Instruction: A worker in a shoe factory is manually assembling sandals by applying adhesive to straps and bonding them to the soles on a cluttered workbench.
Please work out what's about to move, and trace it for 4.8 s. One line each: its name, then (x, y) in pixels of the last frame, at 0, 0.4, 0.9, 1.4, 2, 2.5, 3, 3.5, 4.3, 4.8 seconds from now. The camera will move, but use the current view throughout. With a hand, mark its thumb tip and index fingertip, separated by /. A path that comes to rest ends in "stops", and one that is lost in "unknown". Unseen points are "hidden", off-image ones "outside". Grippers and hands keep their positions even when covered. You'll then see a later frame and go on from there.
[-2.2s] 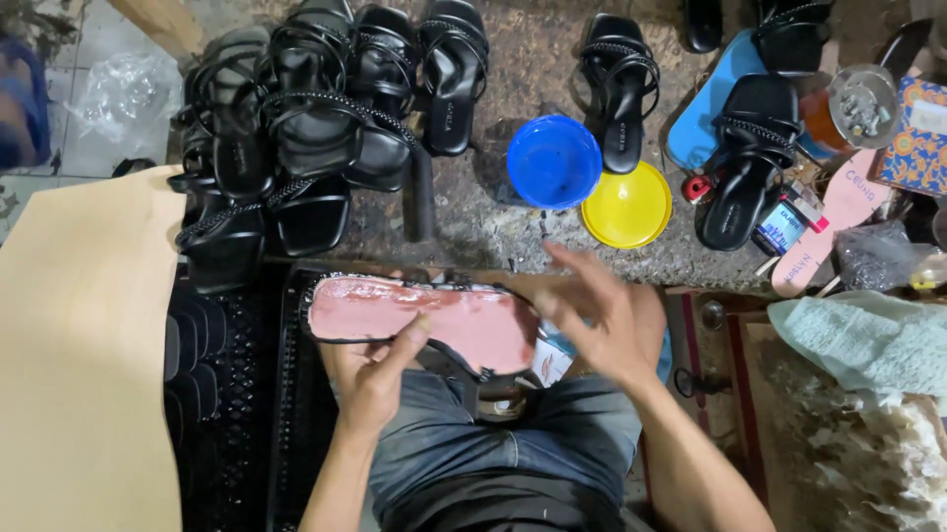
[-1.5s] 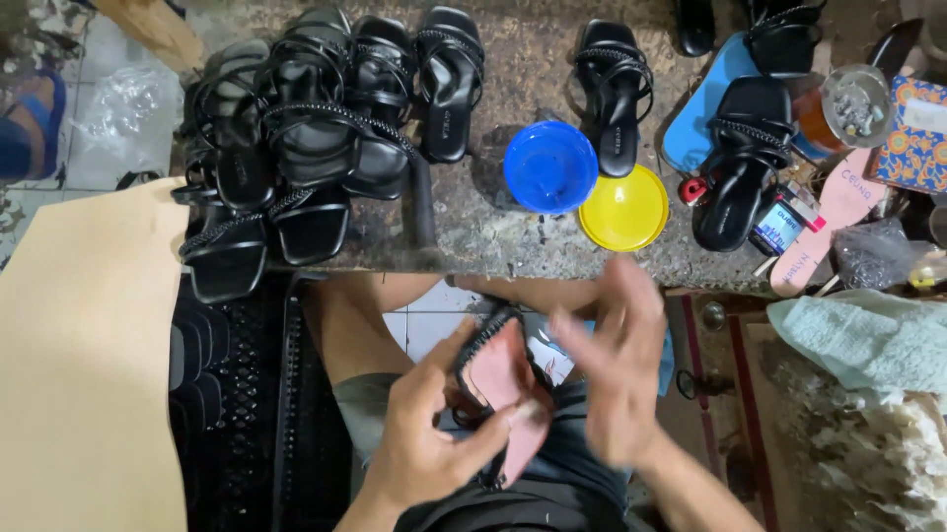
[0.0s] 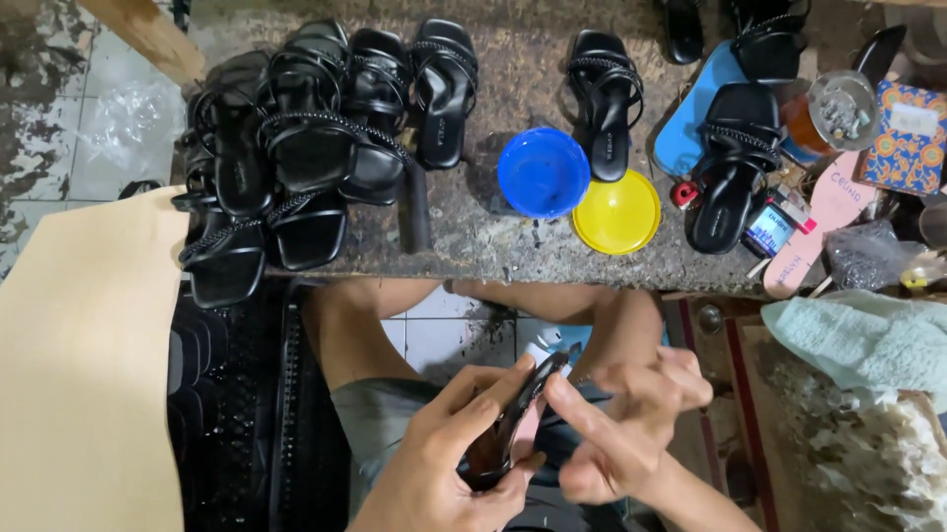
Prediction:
black strappy sandal with pink underside: (512, 423) (506, 422) (481, 443) (448, 406) (481, 433) (503, 446) (512, 441) (520, 440) (473, 409) (467, 400)
left hand: (523, 462)/(540, 355) (517, 458)/(535, 346) (499, 429)/(512, 388) (417, 372)/(415, 406) (432, 412)/(444, 438) (459, 442)/(496, 432) (473, 441)/(511, 422) (475, 444)/(511, 419) (459, 422)/(463, 388) (430, 383)/(443, 387)
right hand: (568, 476)/(542, 385) (550, 480)/(526, 395) (551, 357)/(555, 274) (521, 205)/(533, 172) (540, 427)/(522, 355) (553, 434)/(556, 356) (573, 429)/(573, 354) (552, 524)/(547, 430) (554, 225)/(563, 197) (588, 267)/(554, 264)

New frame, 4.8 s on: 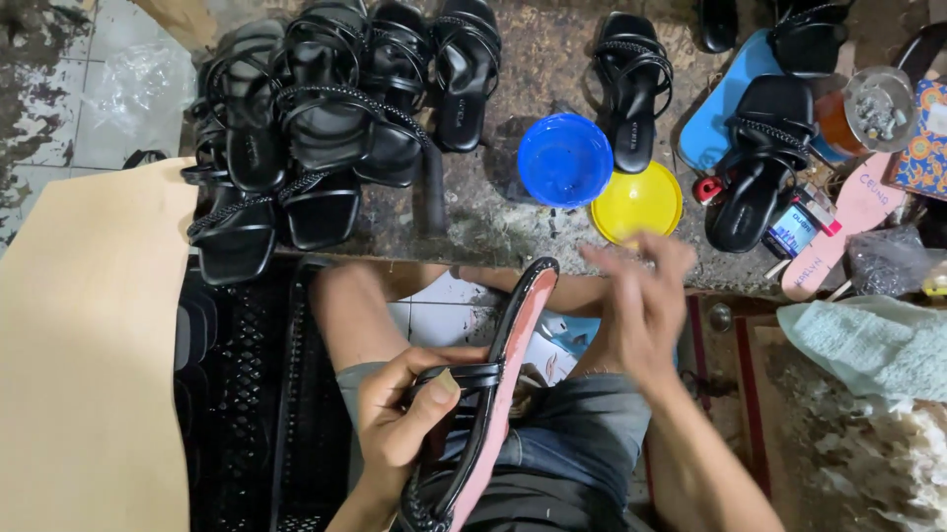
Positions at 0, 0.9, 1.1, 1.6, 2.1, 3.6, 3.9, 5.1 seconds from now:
black strappy sandal with pink underside: (488, 399) (549, 438) (545, 434) (545, 428) (537, 424) (466, 353) (467, 343) (547, 377)
left hand: (451, 380)/(463, 383) (508, 441)/(522, 423) (507, 436)/(518, 425) (510, 434)/(528, 407) (504, 429)/(513, 415) (424, 383)/(446, 338) (448, 390)/(460, 347) (526, 436)/(533, 391)
right hand: (615, 266)/(579, 261) (572, 518)/(548, 452) (576, 527)/(551, 458) (576, 519)/(549, 452) (567, 519)/(543, 456) (551, 211)/(565, 160) (576, 210)/(566, 208) (575, 512)/(529, 450)

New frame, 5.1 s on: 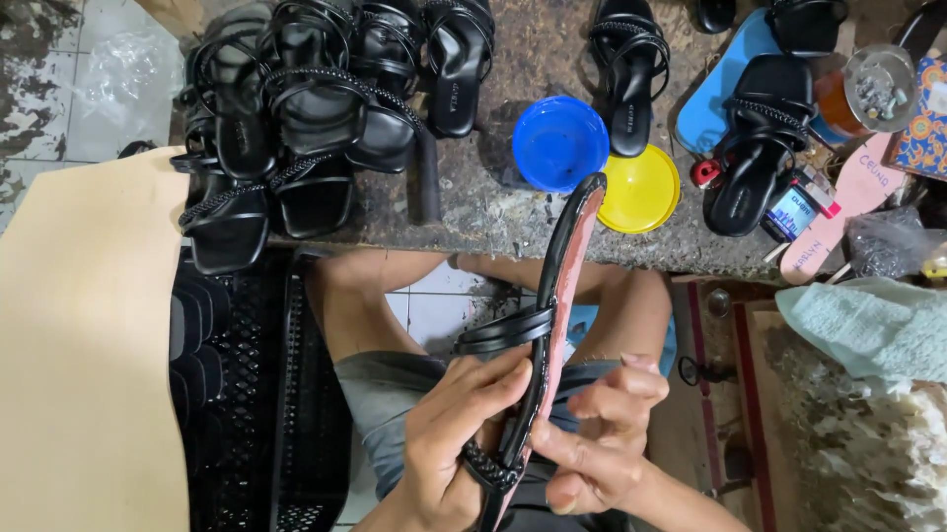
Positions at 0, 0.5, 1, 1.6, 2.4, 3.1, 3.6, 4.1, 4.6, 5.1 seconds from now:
black strappy sandal with pink underside: (540, 355) (537, 351) (542, 351) (541, 354) (530, 360) (522, 351) (495, 329) (487, 321) (520, 337) (530, 347)
left hand: (519, 415)/(525, 369) (522, 413)/(530, 358) (515, 405)/(537, 360) (515, 400)/(538, 355) (521, 404)/(533, 345) (508, 382)/(529, 329) (489, 347)/(490, 303) (475, 335)/(482, 292) (508, 371)/(524, 322) (509, 373)/(532, 324)
right hand: (570, 490)/(524, 429) (552, 481)/(532, 411) (564, 488)/(552, 418) (552, 499)/(534, 439) (551, 504)/(537, 422) (529, 500)/(519, 432) (570, 249)/(578, 231) (580, 233)/(559, 225) (573, 496)/(527, 425) (558, 518)/(527, 440)

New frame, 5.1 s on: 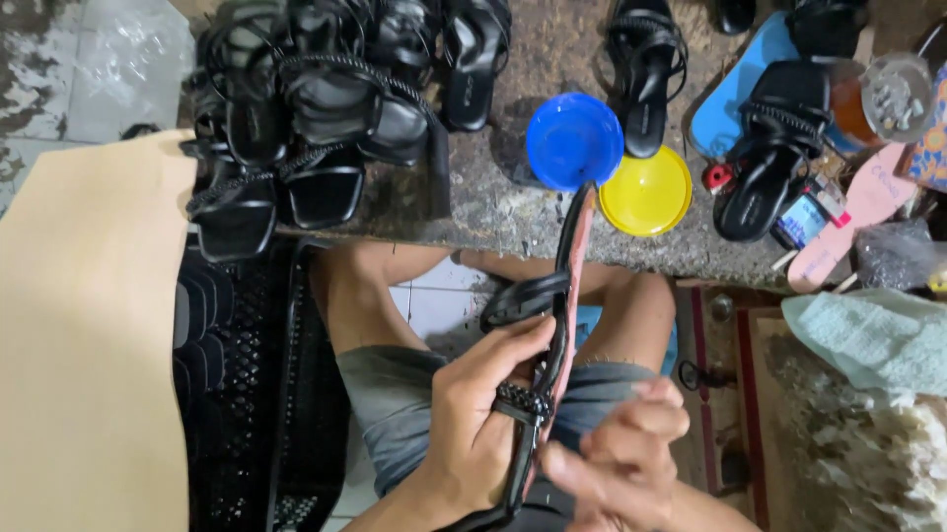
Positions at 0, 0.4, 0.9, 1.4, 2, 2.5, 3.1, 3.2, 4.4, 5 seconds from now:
black strappy sandal with pink underside: (553, 349) (560, 354) (551, 346) (547, 344) (544, 337) (537, 344) (458, 317) (446, 318) (502, 363) (482, 351)
left hand: (531, 374)/(556, 325) (527, 391)/(561, 331) (529, 366)/(555, 319) (531, 353)/(552, 312) (525, 351)/(549, 314) (521, 341)/(543, 312) (494, 315)/(510, 282) (490, 318)/(503, 283) (476, 372)/(495, 338) (448, 369)/(470, 334)
right hand: (577, 522)/(546, 441) (600, 523)/(554, 454) (570, 531)/(531, 472) outside/(521, 455) (524, 529)/(513, 424) (500, 512)/(494, 418) (557, 181)/(584, 153) (577, 191)/(597, 163) (589, 377)/(584, 272) (503, 466)/(486, 353)

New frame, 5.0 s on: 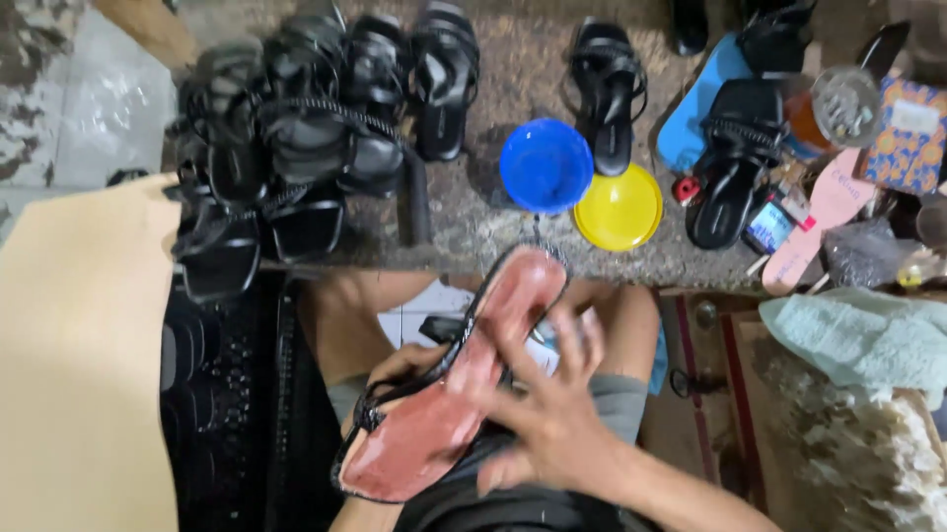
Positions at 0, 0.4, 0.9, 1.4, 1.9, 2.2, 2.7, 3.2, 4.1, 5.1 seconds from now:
black strappy sandal with pink underside: (456, 378) (430, 346) (431, 346) (440, 336) (458, 344) (449, 341) (458, 348) (479, 387) (583, 84) outside
left hand: (423, 399)/(444, 363) (423, 330)/(467, 308) (421, 319)/(450, 306) (432, 335)/(459, 287) (431, 346)/(466, 313) (448, 323)/(501, 311) (458, 333)/(513, 308) (469, 378)/(492, 359) (422, 344)/(439, 300) (526, 342)/(543, 337)
right hand: (478, 491)/(455, 381) (502, 316)/(510, 265) (569, 236)/(540, 231) (461, 505)/(468, 407) outside/(417, 432) (462, 526)/(433, 418) (473, 487)/(465, 370) (503, 438)/(512, 345) (669, 255)/(697, 164) outside

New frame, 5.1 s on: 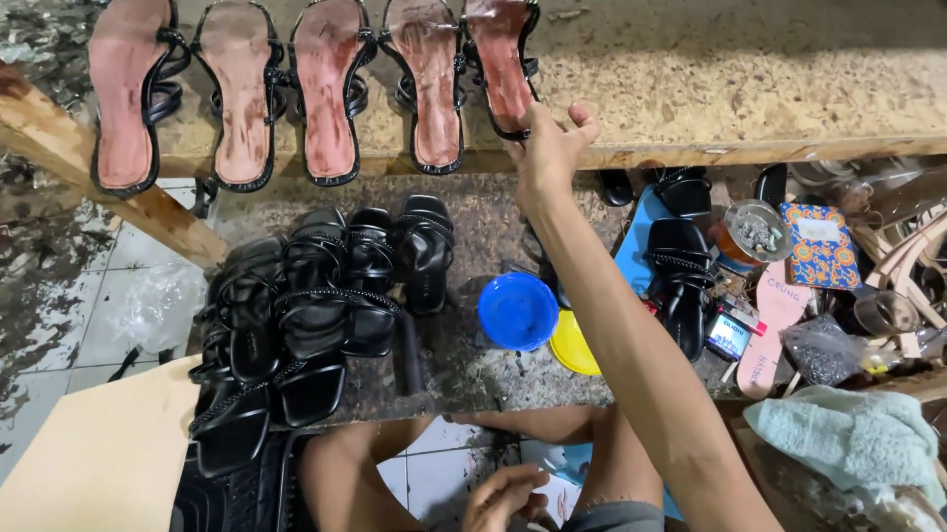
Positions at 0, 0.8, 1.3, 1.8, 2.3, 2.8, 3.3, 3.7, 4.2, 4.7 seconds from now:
black strappy sandal with pink underside: (502, 62) (511, 72) (506, 132) (506, 132) (506, 132) (506, 132) (506, 132) (506, 132) hidden hidden
black strappy sandal with pink underside: (253, 307) (253, 307) (253, 307) (253, 307) (253, 307) (243, 319) (215, 339) (514, 476) outside outside
left hand: (522, 478)/(538, 471) (530, 490)/(546, 483) (511, 481)/(523, 462) (479, 487)/(495, 438) (467, 453)/(480, 473) (286, 360)/(240, 345) (183, 444)/(211, 425) outside outside/(513, 505) outside/(477, 502)
right hand: (528, 119)/(569, 113) (531, 142)/(572, 120) (532, 317)/(562, 276) (479, 502)/(505, 451) (490, 479)/(521, 413) (484, 492)/(500, 436) (480, 492)/(496, 434) (559, 423)/(591, 341) (497, 495)/(479, 423) (494, 361)/(506, 313)

